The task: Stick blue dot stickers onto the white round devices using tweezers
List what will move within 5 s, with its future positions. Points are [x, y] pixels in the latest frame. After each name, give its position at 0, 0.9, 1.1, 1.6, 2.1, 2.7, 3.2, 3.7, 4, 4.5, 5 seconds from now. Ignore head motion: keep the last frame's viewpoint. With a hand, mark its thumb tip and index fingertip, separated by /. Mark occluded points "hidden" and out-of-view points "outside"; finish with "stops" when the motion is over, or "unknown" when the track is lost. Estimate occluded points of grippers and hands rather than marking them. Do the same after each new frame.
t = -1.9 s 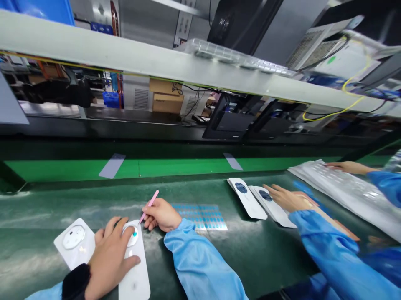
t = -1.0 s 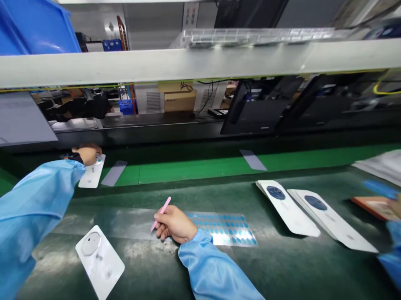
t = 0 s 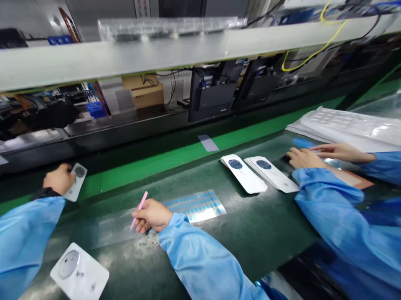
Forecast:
pink tweezers: [139, 211] [158, 200] [158, 200] [158, 202] [152, 204] [146, 213] [145, 213] stops
white phone back cover: [100, 211] [136, 277] [141, 277] [142, 277] [140, 273] [139, 279] [138, 279] [138, 278] [137, 278] [135, 278] [134, 278]
blue dot sticker: hidden hidden hidden hidden [145, 231] [140, 244] stops
right hand: [129, 214]/[132, 219] [148, 209]/[154, 209] [148, 211]/[154, 211] [150, 210]/[154, 213] [136, 215]/[149, 215] [138, 225]/[140, 229] [138, 226]/[140, 229] [137, 226]/[140, 230] [137, 227]/[140, 230] [135, 227]/[139, 229] [132, 225]/[138, 228]

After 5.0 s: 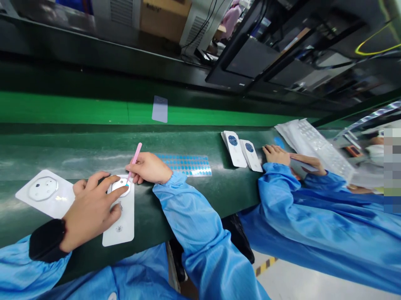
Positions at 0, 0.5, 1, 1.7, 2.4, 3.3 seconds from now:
white phone back cover: [120, 210] [119, 210] [118, 210] [118, 209] [117, 209] [94, 205]
left hand: [116, 200]/[126, 191] [116, 201]/[125, 189] [113, 199]/[124, 187] [112, 196]/[123, 189] [112, 195]/[122, 189] [96, 175]/[106, 165]
right hand: [121, 168]/[128, 173] [120, 164]/[130, 167] [117, 161]/[129, 166] [119, 162]/[129, 167] [119, 161]/[129, 167] [123, 156]/[129, 163]

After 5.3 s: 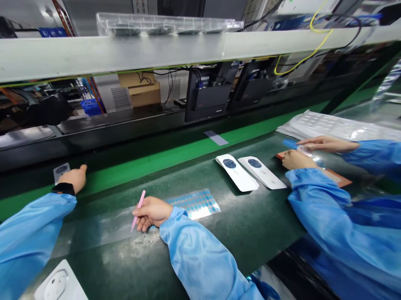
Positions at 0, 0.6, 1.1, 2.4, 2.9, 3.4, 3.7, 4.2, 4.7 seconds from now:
pink tweezers: [138, 210] [151, 192] [155, 194] [142, 210] stops
white phone back cover: [63, 174] [43, 183] [43, 183] [43, 183] hidden hidden hidden hidden hidden
white phone back cover: hidden [104, 256] [125, 265] [125, 270] [123, 270] [123, 269] [120, 270] stops
left hand: [88, 168]/[84, 171] [105, 248]/[109, 245] [128, 260]/[131, 248] [130, 265]/[129, 259] [131, 266]/[128, 262] [131, 265]/[127, 261] [128, 263]/[128, 258] [125, 258]/[132, 244] [126, 259]/[132, 242]
right hand: [127, 215]/[132, 221] [138, 198]/[147, 202] [144, 201]/[151, 201] [129, 220]/[135, 224] [130, 219]/[135, 224] stops

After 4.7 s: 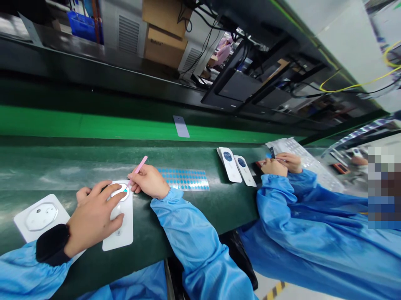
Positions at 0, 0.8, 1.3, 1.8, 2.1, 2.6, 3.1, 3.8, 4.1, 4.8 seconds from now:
white phone back cover: [118, 215] [118, 215] [117, 214] [117, 215] [117, 215] [118, 215] [117, 214] [111, 206] [109, 203] [76, 112]
blue dot sticker: [126, 190] [126, 190] [126, 191] [126, 191] [126, 191] [126, 191] [126, 191] [114, 187] [112, 184] hidden
left hand: [118, 207]/[124, 195] [119, 205]/[124, 193] [117, 204]/[123, 195] [117, 202]/[123, 192] [118, 203]/[123, 193] [118, 200]/[123, 196] [117, 202]/[113, 192] [108, 191]/[104, 181] [106, 182]/[103, 171] [113, 99]/[103, 93]
right hand: [125, 176]/[129, 180] [127, 170]/[131, 173] [125, 170]/[131, 173] [125, 170]/[131, 174] [125, 170]/[131, 174] [125, 170]/[131, 174] [125, 168]/[131, 173] [126, 165]/[131, 171] [126, 164]/[131, 170] [122, 167]/[130, 173]

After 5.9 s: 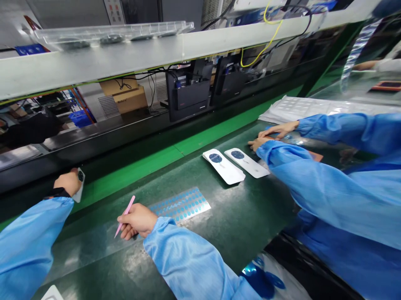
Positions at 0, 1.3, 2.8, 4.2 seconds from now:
pink tweezers: [125, 216] [146, 195] [137, 216] [139, 218]
white phone back cover: [78, 186] [131, 282] stops
left hand: [89, 176]/[83, 175] [126, 263]/[126, 252] [129, 260]/[133, 249] [126, 260]/[133, 251]
right hand: [116, 222]/[119, 226] [139, 201]/[140, 205] [125, 230]/[132, 232] [128, 231]/[133, 232]

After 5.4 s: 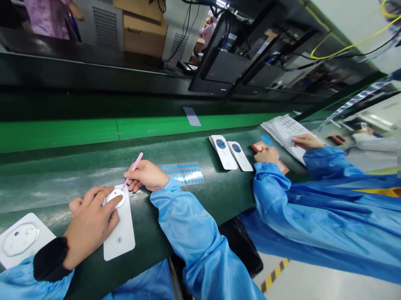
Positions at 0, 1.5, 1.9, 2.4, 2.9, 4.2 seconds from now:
white phone back cover: [118, 222] [118, 223] [118, 222] [118, 222] [119, 222] [113, 208]
blue dot sticker: hidden hidden [120, 196] [120, 196] [120, 196] [103, 190]
left hand: [112, 204]/[119, 198] [110, 204]/[119, 198] [111, 203]/[119, 200] [111, 204]/[121, 201] [111, 203]/[118, 202] [96, 198]/[101, 179]
right hand: [114, 176]/[126, 178] [112, 173]/[125, 179] [113, 175]/[125, 179] [111, 175]/[125, 178] [112, 175]/[125, 179] [121, 167]/[128, 173]

